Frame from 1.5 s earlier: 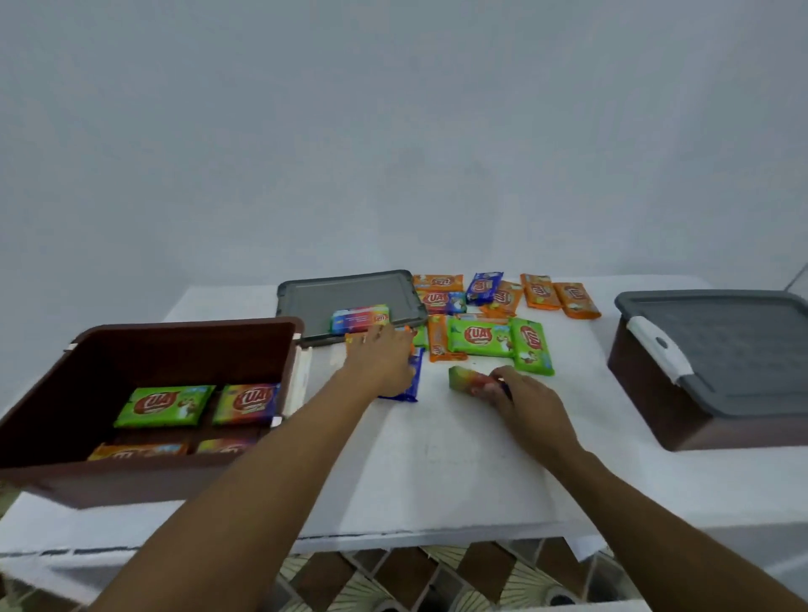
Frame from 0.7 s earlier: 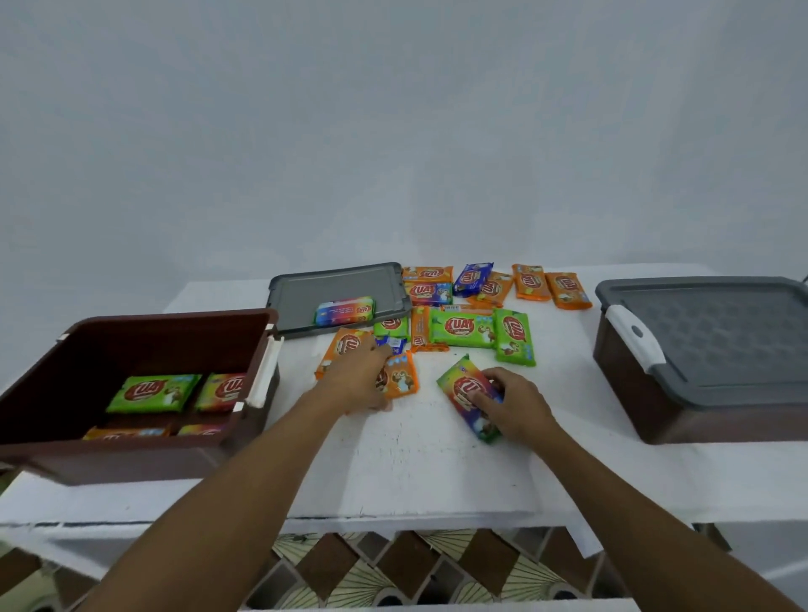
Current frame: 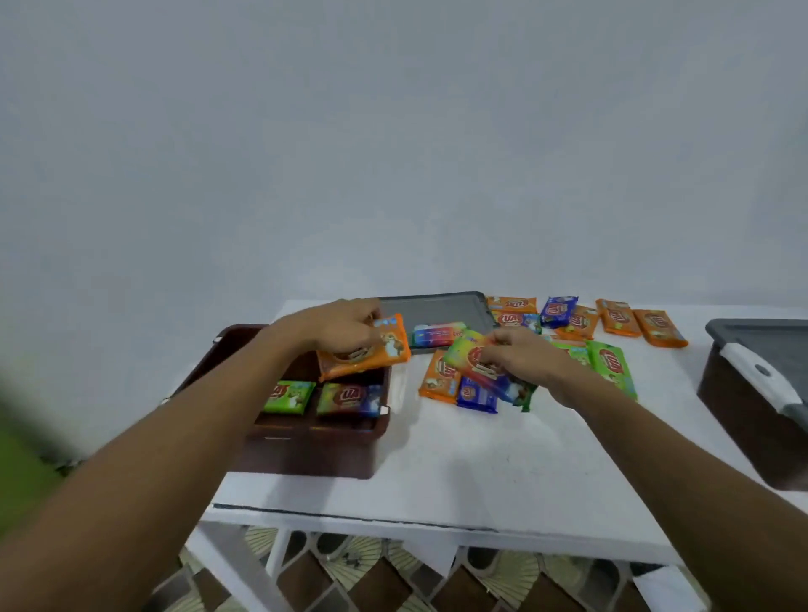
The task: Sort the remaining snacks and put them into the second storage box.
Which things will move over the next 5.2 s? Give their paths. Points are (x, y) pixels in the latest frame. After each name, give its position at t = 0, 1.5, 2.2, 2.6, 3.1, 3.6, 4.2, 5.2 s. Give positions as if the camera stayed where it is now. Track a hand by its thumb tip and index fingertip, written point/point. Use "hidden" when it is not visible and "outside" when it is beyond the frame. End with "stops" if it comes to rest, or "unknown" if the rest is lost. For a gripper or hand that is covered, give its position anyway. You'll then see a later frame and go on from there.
rainbow snack packet: (490, 370) (342, 393) stops
orange snack packet: (366, 350) (281, 389) stops
green snack packet: (612, 367) (612, 367) (612, 367) (612, 367) (628, 398) (621, 404) (623, 417) (329, 385)
green snack packet: (572, 352) (572, 352) (572, 352) (572, 352) (572, 352) (570, 361) (539, 393) (253, 415)
left hand: (379, 334)/(381, 324) (281, 390)/(300, 364) (320, 355)/(321, 359) (468, 344)/(470, 350) (566, 401)/(566, 381) (563, 386)/(567, 352) (550, 408)/(543, 365) (266, 412)/(291, 400)
right hand: (473, 351)/(477, 352) (339, 399)/(344, 370) (376, 359)/(374, 365) (578, 399)/(580, 369) (626, 422)/(638, 418) (629, 431)/(642, 393) (617, 428)/(630, 406) (321, 370)/(323, 364)

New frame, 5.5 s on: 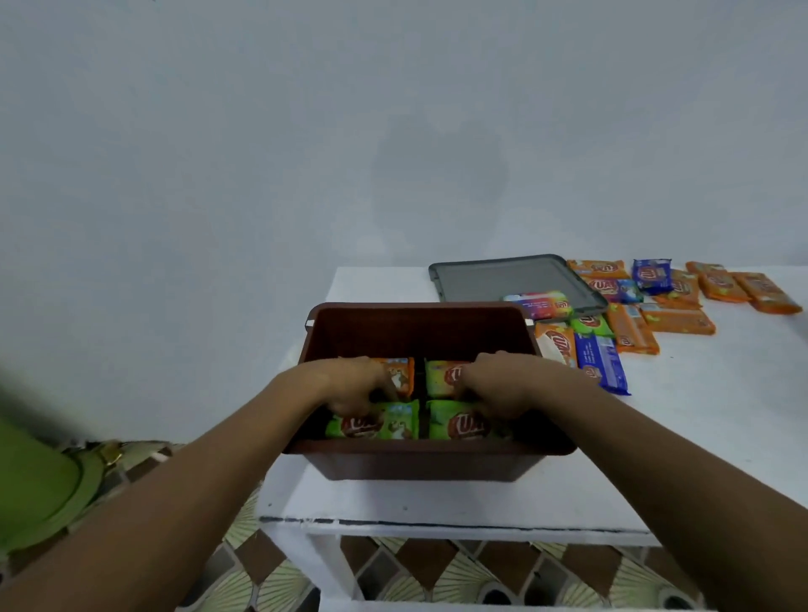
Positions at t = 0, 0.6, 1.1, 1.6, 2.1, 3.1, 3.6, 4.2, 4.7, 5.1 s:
blue snack packet: (601, 362) (601, 362) (601, 362) (691, 378) (703, 391) (716, 401) (737, 406) (593, 329) (459, 368) (453, 372)
orange snack packet: (555, 344) (555, 344) (555, 344) (563, 333) (617, 378) (630, 405) (627, 375) (425, 336) (385, 371) (390, 374)
left hand: (384, 412)/(402, 399) (380, 421)/(386, 407) (556, 321)/(543, 312) (603, 369)/(572, 339) (631, 402)/(599, 338) (634, 402)/(636, 368) (675, 368)/(653, 343) (458, 316)/(460, 316) (373, 390)/(380, 348) (379, 385)/(390, 344)
right hand: (472, 404)/(456, 394) (472, 402)/(456, 397) (604, 402)/(600, 358) (717, 387)/(706, 362) (730, 382)/(724, 364) (754, 415)/(736, 379) (755, 425)/(737, 378) (584, 317)/(589, 299) (460, 389)/(458, 339) (460, 386)/(450, 340)

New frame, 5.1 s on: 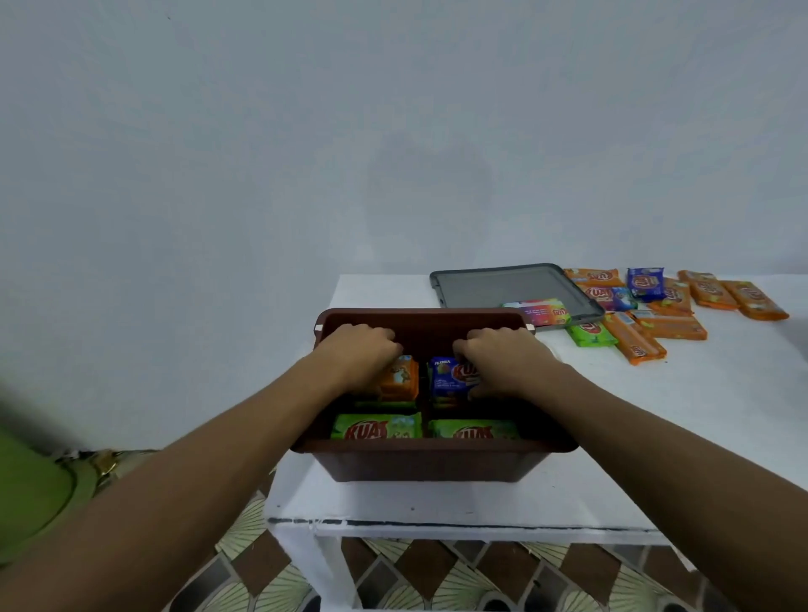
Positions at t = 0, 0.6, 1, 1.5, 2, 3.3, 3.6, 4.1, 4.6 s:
blue snack packet: (456, 376) (469, 372) stops
orange snack packet: (394, 379) (390, 377) (370, 370) stops
orange snack packet: (634, 337) (634, 337) (622, 323) (672, 364) (726, 385) (729, 399) (747, 413) (754, 406) (700, 361)
orange snack packet: (670, 326) (670, 326) (670, 326) (670, 326) (682, 326) (658, 377) (659, 395) (657, 393) (574, 334)
left hand: (385, 389)/(395, 349) (398, 380)/(388, 357) (565, 315)/(556, 305) (627, 366)/(621, 334) (674, 356)/(686, 328) (665, 380)/(669, 361) (678, 399)/(645, 364) (665, 395)/(649, 373) (613, 314)/(583, 321)
right hand: (464, 389)/(453, 345) (482, 358)/(489, 342) (635, 346)/(630, 331) (699, 377)/(700, 356) (786, 371)/(765, 372) (775, 394)/(748, 375) (792, 435)/(773, 404) (767, 437)/(758, 393) (694, 338)/(683, 339)

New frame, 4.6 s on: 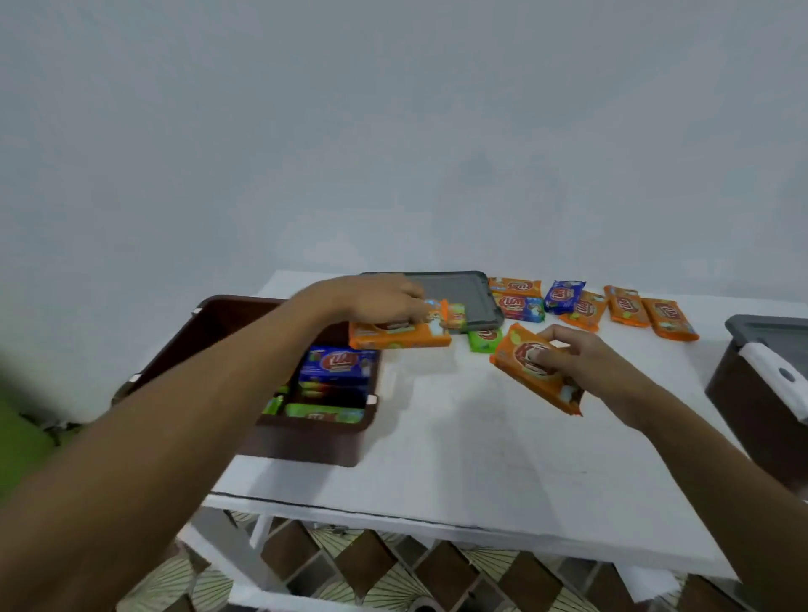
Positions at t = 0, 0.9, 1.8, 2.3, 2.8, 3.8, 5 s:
orange snack packet: (538, 367) (308, 406) (318, 410) stops
orange snack packet: (399, 331) (249, 399) (244, 399) stops
green snack packet: (485, 338) (485, 338) (485, 338) (544, 362) (574, 374) (599, 411) (592, 404)
rainbow snack packet: (447, 315) (447, 315) (447, 315) (441, 317) (482, 352) (505, 355) (480, 378)
left hand: (433, 313)/(416, 320) (245, 393)/(275, 383) (418, 300)/(424, 296) (448, 343)/(458, 316) (492, 370)/(486, 344) (512, 350)/(510, 332) (482, 376)/(480, 360)
right hand: (525, 344)/(527, 345) (320, 406)/(317, 389) (495, 371)/(495, 333) (549, 392)/(555, 372) (570, 393)/(586, 367) (591, 409)/(588, 377) (584, 403)/(580, 370)

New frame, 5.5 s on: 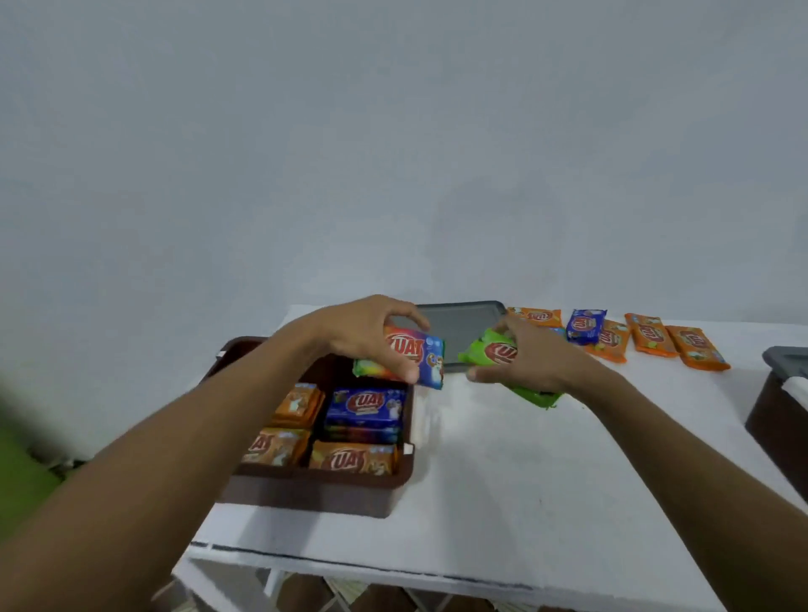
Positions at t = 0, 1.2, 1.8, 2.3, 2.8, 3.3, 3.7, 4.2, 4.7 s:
green snack packet: (508, 365) (355, 396) stops
rainbow snack packet: (403, 357) (293, 394) stops
rainbow snack packet: (543, 338) (543, 338) (543, 338) (543, 338) (550, 338) (557, 374) (561, 371) (556, 387) (508, 368)
orange snack packet: (609, 341) (609, 341) (609, 341) (609, 341) (623, 376) (620, 385) (633, 391) (634, 411) (596, 417)
gray storage box lid: (448, 331) (448, 331) (448, 331) (448, 331) (448, 331) (439, 351) stops
left hand: (420, 377)/(430, 330) (280, 408)/(301, 371) (398, 355)/(396, 343) (558, 373)/(552, 348) (579, 367)/(558, 336) (566, 385)/(550, 368) (572, 388)/(557, 345) (559, 395)/(552, 368) (517, 367)/(512, 365)
right hand: (468, 369)/(492, 328) (347, 409)/(358, 379) (464, 359)/(465, 360) (600, 369)/(614, 334) (631, 371)/(634, 361) (629, 379)/(632, 364) (629, 379)/(648, 353) (630, 395)/(654, 386) (595, 414)/(583, 399)

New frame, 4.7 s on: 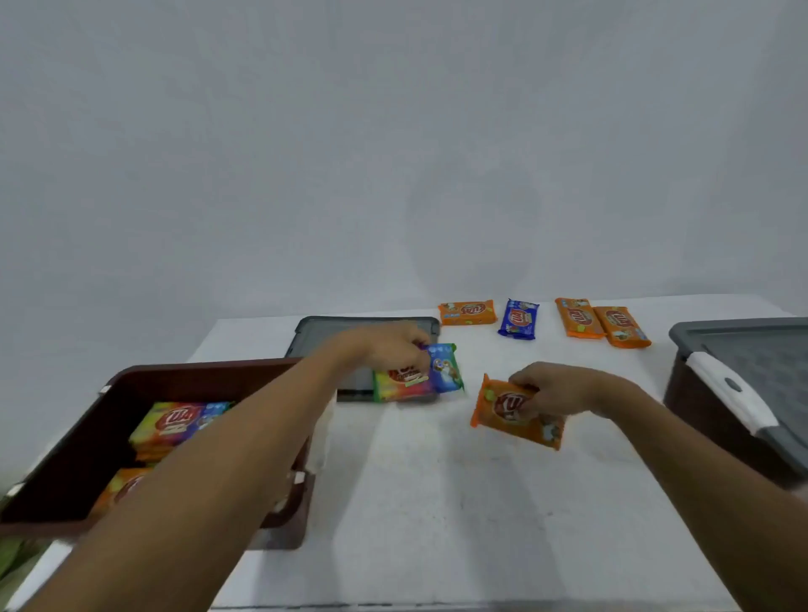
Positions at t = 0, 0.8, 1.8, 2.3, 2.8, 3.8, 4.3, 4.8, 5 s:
rainbow snack packet: (418, 374) (141, 484) (175, 488) stops
orange snack packet: (518, 411) (238, 474) (250, 486) stops
orange snack packet: (467, 312) (467, 312) (467, 312) (467, 312) (471, 313) (478, 381) (476, 378) (450, 374) (447, 368)
blue snack packet: (519, 318) (519, 318) (519, 318) (519, 318) (523, 320) (530, 369) (526, 369) (514, 367) (502, 372)
orange snack packet: (578, 318) (578, 318) (578, 318) (578, 318) (566, 327) (582, 379) (582, 387) stops
orange snack packet: (621, 326) (621, 326) (621, 326) (621, 326) (608, 337) (619, 379) stops
gray storage box lid: (360, 347) (360, 347) (360, 347) (360, 347) (360, 347) (360, 347) (360, 347) (371, 359) (374, 357)
left hand: (428, 371)/(426, 369) (178, 466)/(176, 459) (347, 361)/(348, 359) (504, 358)/(495, 336) (531, 342)/(512, 313) (508, 397)/(505, 367) (490, 399)/(476, 357) (466, 371)/(445, 358) (461, 365)/(451, 345)
right hand: (512, 410)/(504, 395) (212, 463)/(220, 447) (458, 359)/(443, 363) (556, 341)/(575, 311) (559, 352)/(568, 336) (575, 403)/(577, 380) (536, 378)/(540, 351) (510, 390)/(521, 335) (506, 398)/(514, 359)

